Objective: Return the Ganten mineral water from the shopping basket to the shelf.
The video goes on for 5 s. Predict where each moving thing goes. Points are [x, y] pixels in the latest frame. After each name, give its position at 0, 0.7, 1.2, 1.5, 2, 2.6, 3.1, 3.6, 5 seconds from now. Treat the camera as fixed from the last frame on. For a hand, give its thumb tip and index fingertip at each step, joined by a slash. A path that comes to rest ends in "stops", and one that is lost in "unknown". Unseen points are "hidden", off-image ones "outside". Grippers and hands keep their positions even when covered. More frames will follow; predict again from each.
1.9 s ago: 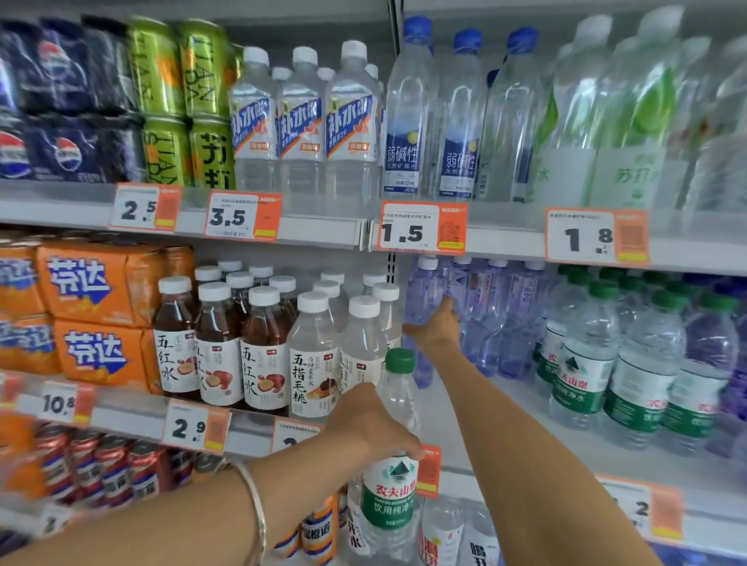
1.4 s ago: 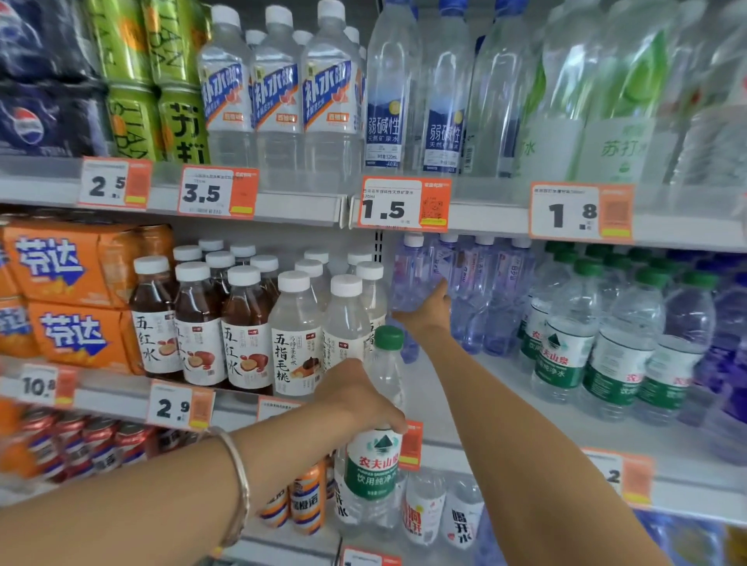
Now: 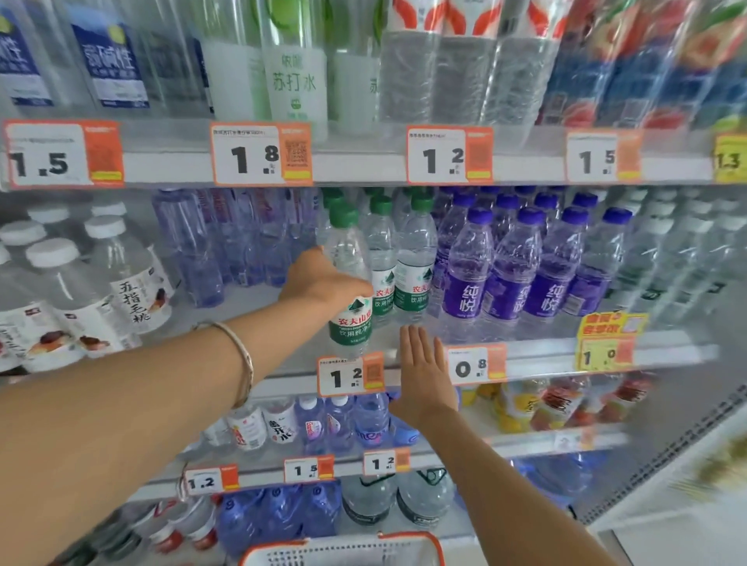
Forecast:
Nongfu Spring water bottle with green cap: [347, 280] [340, 277] [337, 278] [346, 297] stops
left hand: [375, 292]/[344, 268] [370, 292]/[324, 256] [344, 300]/[306, 271] [347, 377]/[338, 375] [344, 556]/[338, 560] outside outside outside outside
right hand: [388, 393]/[410, 325] [388, 394]/[412, 327] [389, 395]/[409, 327] [404, 407]/[399, 358] outside/[376, 545] outside outside outside outside/[349, 542]

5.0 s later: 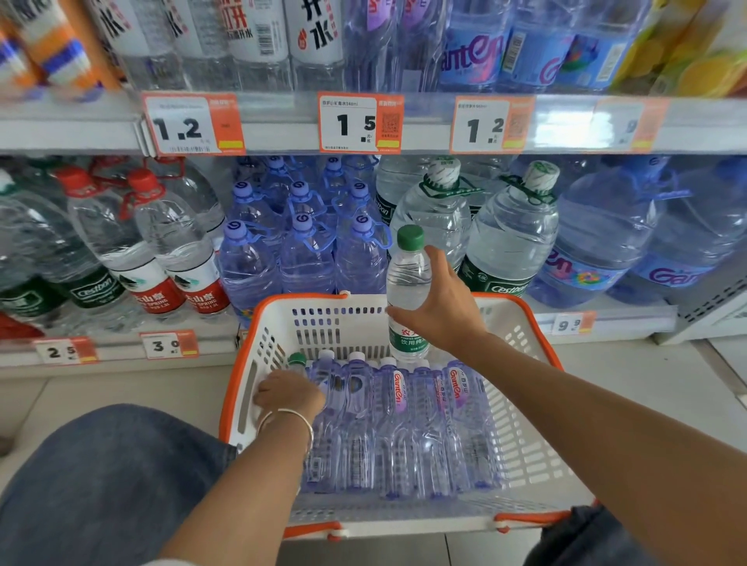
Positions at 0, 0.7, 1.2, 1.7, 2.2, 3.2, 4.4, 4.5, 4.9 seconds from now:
Nongfu Spring water bottle with green cap: [409, 298] [432, 254] [472, 123] outside outside outside outside stops
Nongfu Spring water bottle with green cap: [294, 379] [327, 340] [364, 132] outside outside outside outside outside outside
left hand: [302, 389]/[277, 390] [352, 346]/[319, 308] [401, 160]/[354, 76] outside unknown
right hand: [389, 308]/[420, 251] [408, 265]/[448, 205] [441, 119]/[511, 15] outside unknown

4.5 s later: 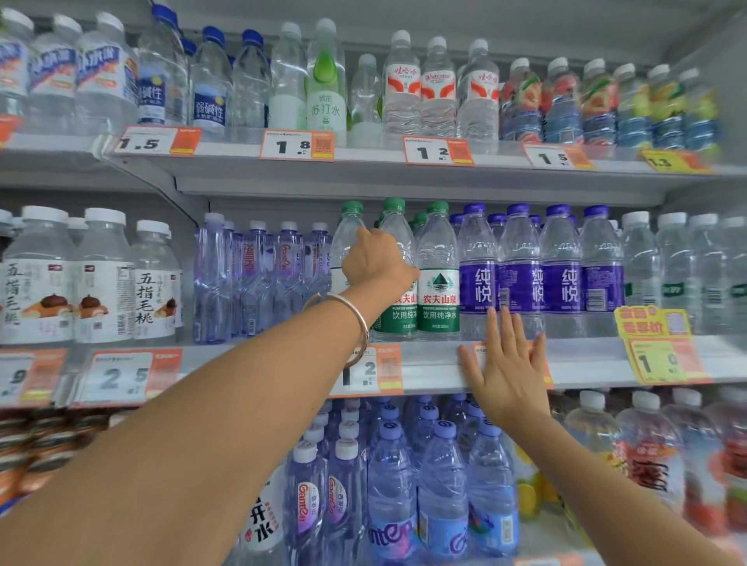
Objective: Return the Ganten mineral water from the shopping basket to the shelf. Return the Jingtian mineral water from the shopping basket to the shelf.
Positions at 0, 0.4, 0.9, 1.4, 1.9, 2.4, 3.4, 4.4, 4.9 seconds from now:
left hand: [420, 273]/[378, 254] [419, 277]/[368, 232] [391, 311]/[380, 308] outside outside outside outside outside outside
right hand: [466, 347]/[495, 310] [465, 347]/[495, 310] [470, 358]/[489, 326] outside outside outside outside outside outside

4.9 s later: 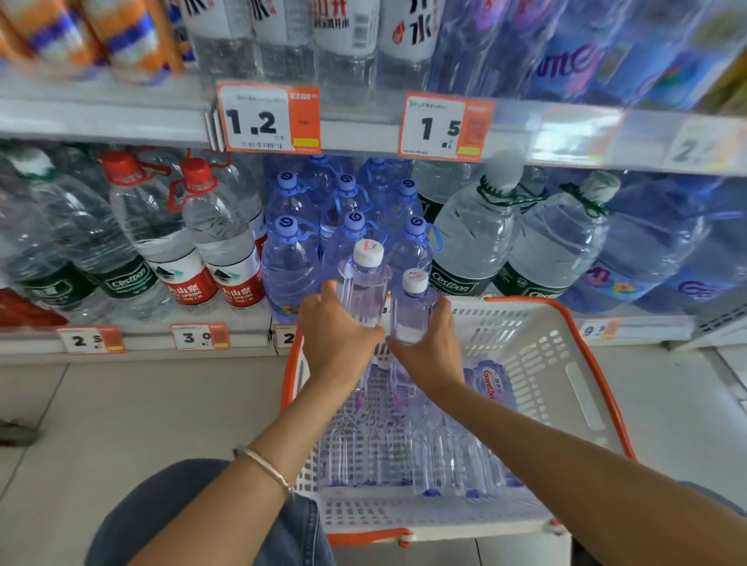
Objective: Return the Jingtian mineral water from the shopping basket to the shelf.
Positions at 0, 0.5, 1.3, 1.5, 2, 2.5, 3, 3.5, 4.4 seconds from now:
purple-tinted Ganten water bottle with white cap: [362, 313] [491, 197] hidden hidden hidden hidden hidden outside outside
purple-tinted Ganten water bottle with white cap: [410, 336] [504, 225] hidden hidden hidden hidden hidden hidden outside
left hand: [381, 331]/[342, 295] [451, 232]/[388, 182] unknown
right hand: [387, 338]/[426, 293] [439, 233]/[491, 169] unknown

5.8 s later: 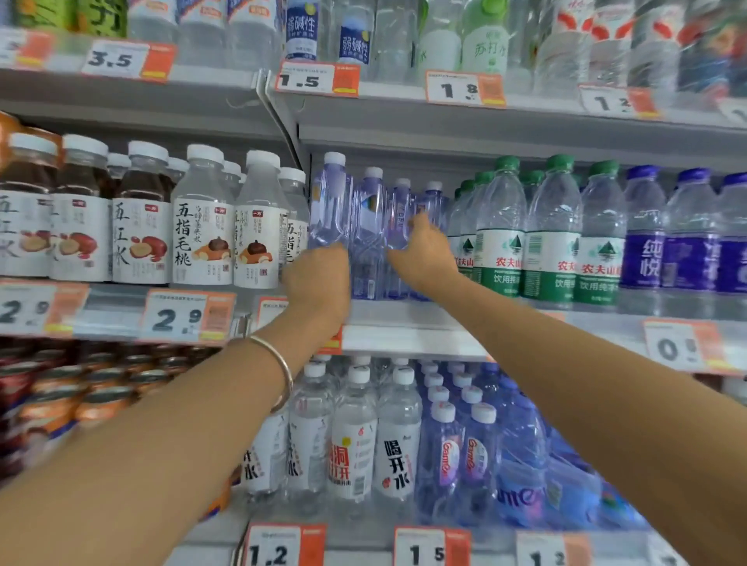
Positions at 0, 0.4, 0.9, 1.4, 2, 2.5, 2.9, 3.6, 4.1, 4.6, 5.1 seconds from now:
purple-tinted Ganten water bottle with white cap: hidden hidden outside outside outside outside outside outside [435, 551] [388, 203] [355, 173]
purple-tinted Ganten water bottle with white cap: hidden hidden outside outside outside outside outside outside [584, 543] [488, 186] [415, 209]
left hand: [325, 271]/[330, 267] [402, 429]/[393, 409] outside outside outside outside outside outside [459, 565]/[417, 504] [427, 221]/[381, 174] [392, 182]/[358, 146]
right hand: [386, 252]/[410, 229] [446, 391]/[438, 378] outside outside outside outside outside outside [515, 543]/[542, 471] [454, 207]/[501, 165] [390, 216]/[431, 183]

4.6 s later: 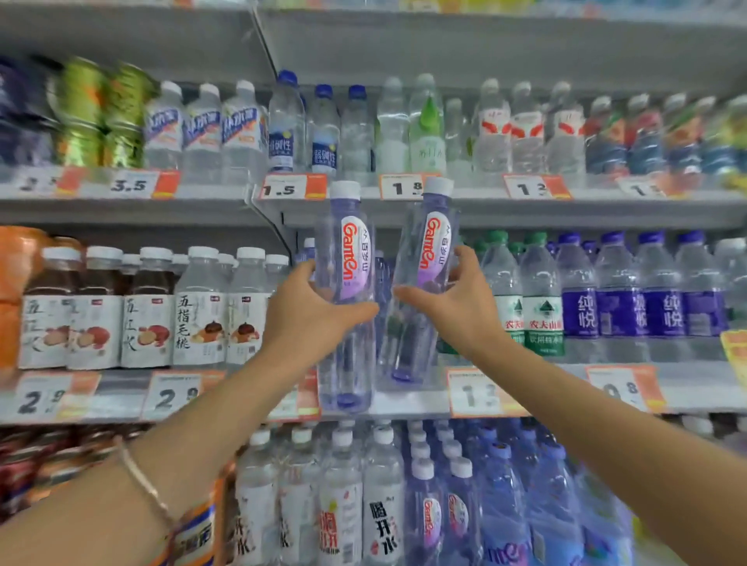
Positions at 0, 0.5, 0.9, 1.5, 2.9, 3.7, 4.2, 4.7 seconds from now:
purple-tinted Ganten water bottle with white cap: [345, 298] [322, 271] [329, 274] [327, 285] [359, 293] [356, 302] stops
purple-tinted Ganten water bottle with white cap: [419, 282] [381, 286] [374, 308] [377, 306] [384, 306] stops
left hand: [379, 309]/[341, 272] [353, 274]/[325, 248] [357, 279]/[332, 255] [355, 287]/[328, 262] [385, 295]/[345, 282] [372, 358]/[378, 285] [358, 357]/[362, 287] [371, 359]/[362, 357]
right hand: [402, 293]/[437, 257] [363, 292]/[396, 260] [355, 314]/[396, 289] [371, 333]/[399, 314] [399, 351]/[409, 374] [398, 352]/[407, 374] [399, 350]/[416, 380] [402, 347]/[404, 361]

